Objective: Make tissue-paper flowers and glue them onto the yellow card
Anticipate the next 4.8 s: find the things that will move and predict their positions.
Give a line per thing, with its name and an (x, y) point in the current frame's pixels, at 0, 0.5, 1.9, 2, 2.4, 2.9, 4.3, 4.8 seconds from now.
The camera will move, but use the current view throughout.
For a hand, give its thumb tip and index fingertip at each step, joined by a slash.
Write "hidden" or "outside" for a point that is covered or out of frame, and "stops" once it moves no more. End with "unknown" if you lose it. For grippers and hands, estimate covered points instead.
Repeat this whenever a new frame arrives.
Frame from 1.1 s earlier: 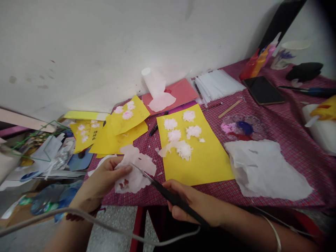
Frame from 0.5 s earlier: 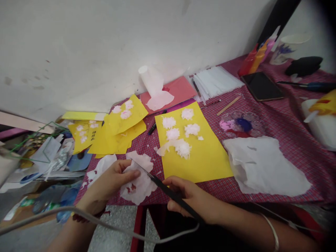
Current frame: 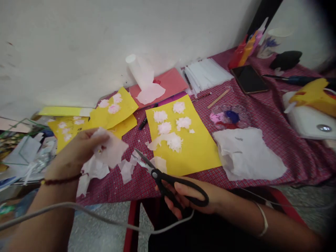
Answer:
black-handled scissors: (164, 180) (194, 159) (153, 172) (152, 172) (149, 176) (146, 173) stops
pale pink tissue sheet with holes: (110, 148) (140, 126) stops
pale pink tissue strip: (155, 143) (155, 143) (118, 154) (113, 153) (116, 155) (114, 150) (116, 147) (119, 153)
left hand: (111, 137)/(107, 141) (140, 124)/(138, 123) (120, 156)/(116, 159) (118, 154)/(114, 157) (122, 154)/(118, 148) (121, 152)/(116, 141) (119, 148)/(115, 139) (126, 151)/(124, 142)
right hand: (177, 183)/(163, 195) (207, 171)/(186, 167) (153, 181)/(153, 186) (154, 182)/(154, 188) (144, 192)/(144, 184) (151, 175)/(147, 184) (146, 178)/(147, 185) (141, 180)/(148, 181)

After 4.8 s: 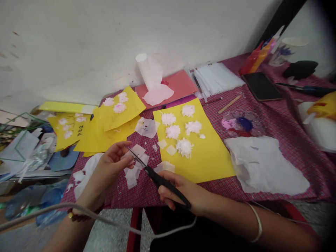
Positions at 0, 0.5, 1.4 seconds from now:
black-handled scissors: (158, 179) (169, 174) (187, 176)
small pale pink tissue piece: (138, 151) (138, 151) (147, 156)
left hand: (135, 154)/(132, 144) (134, 155)/(132, 147) (148, 160)/(143, 153)
right hand: (154, 190)/(158, 189) (185, 174)/(163, 186) (205, 182)/(184, 195)

